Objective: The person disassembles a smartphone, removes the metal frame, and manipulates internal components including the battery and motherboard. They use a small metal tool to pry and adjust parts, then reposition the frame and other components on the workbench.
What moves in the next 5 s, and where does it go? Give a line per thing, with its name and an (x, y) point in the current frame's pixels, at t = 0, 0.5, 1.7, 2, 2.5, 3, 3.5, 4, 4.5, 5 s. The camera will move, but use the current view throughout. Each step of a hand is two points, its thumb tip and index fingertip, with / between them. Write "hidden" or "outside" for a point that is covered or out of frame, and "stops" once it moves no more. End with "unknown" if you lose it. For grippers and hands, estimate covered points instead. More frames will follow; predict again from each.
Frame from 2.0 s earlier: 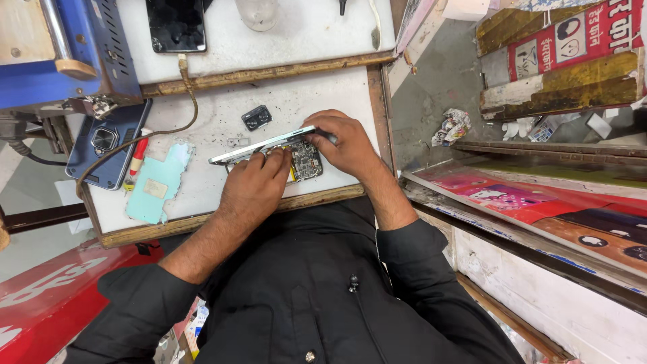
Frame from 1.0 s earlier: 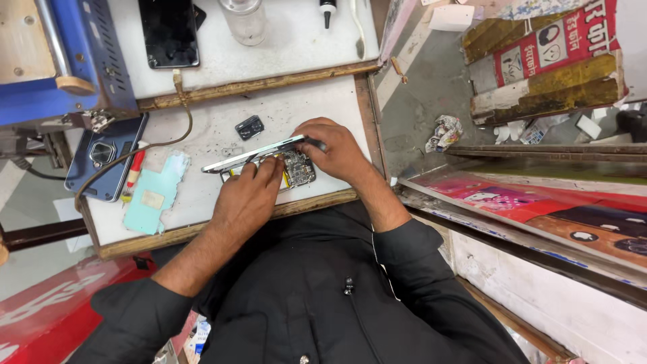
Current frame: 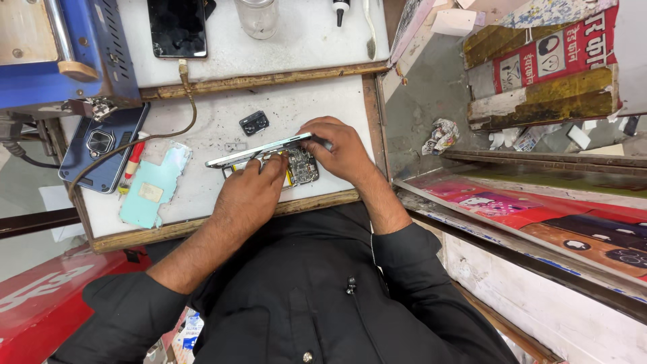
smartphone in dark blue case: (103, 148) (103, 148) (103, 148) (103, 148) (103, 148) (103, 148) (103, 148) (103, 148) (93, 142) (79, 165)
left hand: (274, 184)/(282, 156) (276, 184)/(281, 160) (277, 186)/(280, 158) (281, 189)/(279, 165) (286, 186)/(286, 173) (139, 162)/(122, 155) (131, 149)/(93, 123) (129, 152)/(94, 129) (125, 183)/(95, 173) (96, 212)/(54, 173)

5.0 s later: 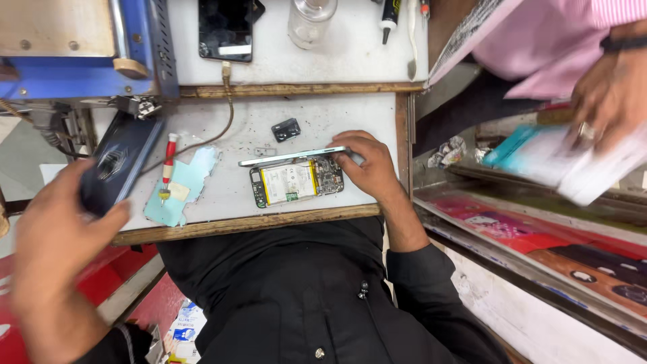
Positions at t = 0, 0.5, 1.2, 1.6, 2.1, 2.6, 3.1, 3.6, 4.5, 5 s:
light blue metal phone frame: (293, 157) (297, 154) (298, 152) (299, 150) (297, 149) (296, 150) (297, 150) (292, 152) (298, 171) (296, 179)
smartphone in dark blue case: (118, 165) (86, 190) (111, 152) (109, 151) (109, 150) (113, 149) (117, 138) (128, 130) (111, 151) (111, 151)
left hand: (123, 208)/(85, 167) (26, 201)/(97, 189) (120, 200)/(54, 170) (129, 190)/(65, 164) (128, 190)/(50, 164) (141, 188)/(37, 149) (135, 168)/(94, 142) (139, 156)/(107, 124) (247, 190)/(248, 175) (255, 216)/(255, 194)
right hand: (338, 158)/(332, 146) (337, 153)/(333, 143) (336, 152)/(334, 141) (337, 152)/(335, 140) (338, 151)/(335, 138) (338, 151)/(335, 139) (338, 150)/(335, 139) (336, 154)/(334, 142) (344, 169)/(334, 151) (342, 202)/(332, 177)

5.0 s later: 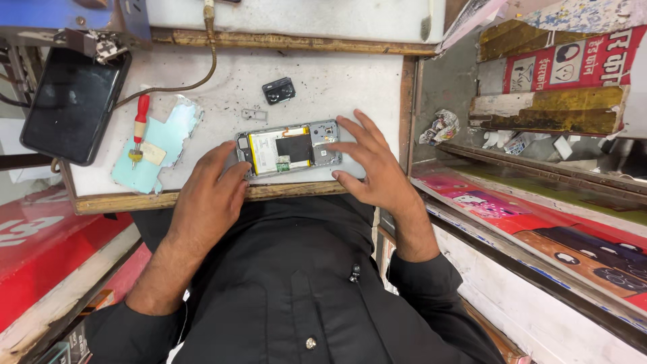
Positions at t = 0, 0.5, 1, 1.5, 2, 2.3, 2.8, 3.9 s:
light blue metal phone frame: (289, 149) (288, 149) (289, 149) (289, 150) (298, 166) (300, 173) (299, 175) (302, 153)
opened phone body with battery and motherboard: (286, 151) (284, 150) (284, 150) (285, 150) (297, 171) (299, 175) (298, 173) (297, 157)
left hand: (244, 186)/(244, 163) (259, 183)/(244, 131) (259, 188)/(245, 131) (257, 182)/(244, 122) (260, 183)/(257, 165) (265, 188)/(260, 172) (266, 188)/(261, 173) (282, 186)/(278, 135)
right hand: (338, 176)/(329, 148) (327, 171)/(327, 124) (328, 170)/(333, 118) (327, 169)/(338, 112) (337, 167)/(339, 149) (341, 166)/(336, 155) (343, 166)/(337, 159) (365, 146)/(345, 111)

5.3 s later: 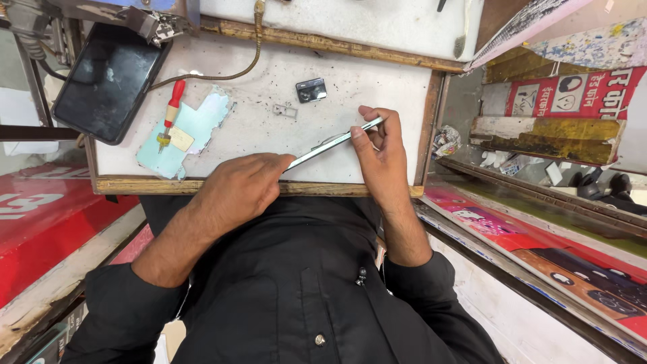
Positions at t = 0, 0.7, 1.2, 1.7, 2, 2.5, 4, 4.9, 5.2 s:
light blue metal phone frame: (331, 145) (331, 144) (327, 151) (335, 149) (336, 148) (353, 139) hidden (337, 145) (332, 148)
opened phone body with battery and motherboard: (331, 149) (331, 148) (324, 161) (331, 156) (332, 153) hidden hidden (331, 147) (327, 150)
left hand: (276, 185)/(288, 156) (273, 179)/(277, 168) (275, 182)/(272, 176) (313, 200)/(307, 167) (307, 191)/(314, 164) (335, 171)/(339, 140) (335, 153)/(335, 132) (307, 184)/(316, 145) (307, 184)/(309, 144)
right hand: (355, 130)/(366, 118) (352, 132)/(365, 121) (349, 145)/(360, 132) (352, 157)/(370, 123) (340, 164)/(374, 106) (317, 168)/(362, 117) (301, 170)/(357, 102) (384, 156)/(396, 110) (363, 161)/(378, 124)

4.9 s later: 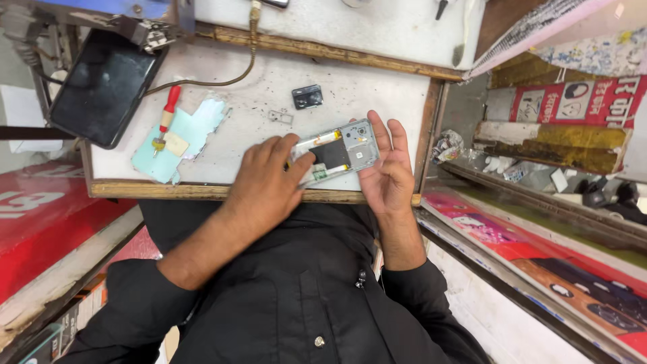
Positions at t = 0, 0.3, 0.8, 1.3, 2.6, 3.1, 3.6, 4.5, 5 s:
light blue metal phone frame: (331, 155) (324, 158) (324, 158) (328, 157) (319, 144) (323, 141) (324, 140) (325, 137) (321, 128)
opened phone body with battery and motherboard: (325, 157) (322, 159) (320, 159) (320, 159) (316, 165) (313, 164) (313, 164) (318, 163) (320, 162)
left hand: (300, 193)/(309, 155) (299, 194)/(302, 153) (283, 192)/(301, 157) (284, 190)/(304, 150) (276, 147)/(285, 136) (277, 145)/(285, 137) (277, 144)/(285, 137) (280, 144)/(288, 134) (278, 140)/(283, 130)
right hand: (378, 166)/(391, 119) (357, 171)/(372, 134) (357, 176)/(354, 130) (365, 174)/(355, 127) (332, 166)/(340, 149) (324, 171)/(331, 147) (325, 169)/(330, 146) (347, 151)/(349, 143) (350, 149)/(358, 144)

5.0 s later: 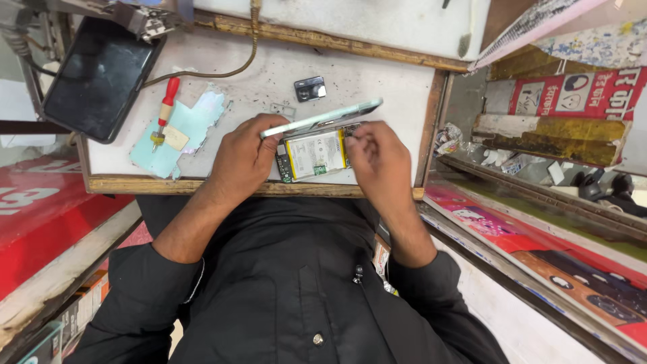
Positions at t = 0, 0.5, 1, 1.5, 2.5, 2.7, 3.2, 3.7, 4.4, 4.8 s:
light blue metal phone frame: (321, 119) (334, 131) (341, 134) (338, 88) (322, 76) stops
opened phone body with battery and motherboard: (322, 154) (325, 160) (325, 160) (323, 151) (344, 139) (343, 142) (346, 147) (341, 149) (345, 147) (345, 142)
small black speaker module: hidden hidden hidden (311, 167) (311, 167) (311, 167) (311, 170) (309, 178) (275, 131) (266, 106)
left hand: (278, 131)/(284, 121) (292, 158)/(296, 145) (293, 163)/(287, 123) (296, 90)/(301, 53) (314, 181)/(300, 160) (303, 174)/(301, 158) (300, 169)/(298, 161) (299, 174)/(301, 159) (271, 134)/(271, 126) (294, 169)/(297, 162)
right hand: (352, 141)/(360, 136) (351, 142)/(345, 131) (353, 136)/(346, 130) (375, 129)/(372, 126) (370, 143)/(381, 124) (329, 181)/(335, 160) (321, 181)/(327, 165) (327, 179)/(327, 163) (358, 164)/(353, 154) (328, 177)/(329, 167)

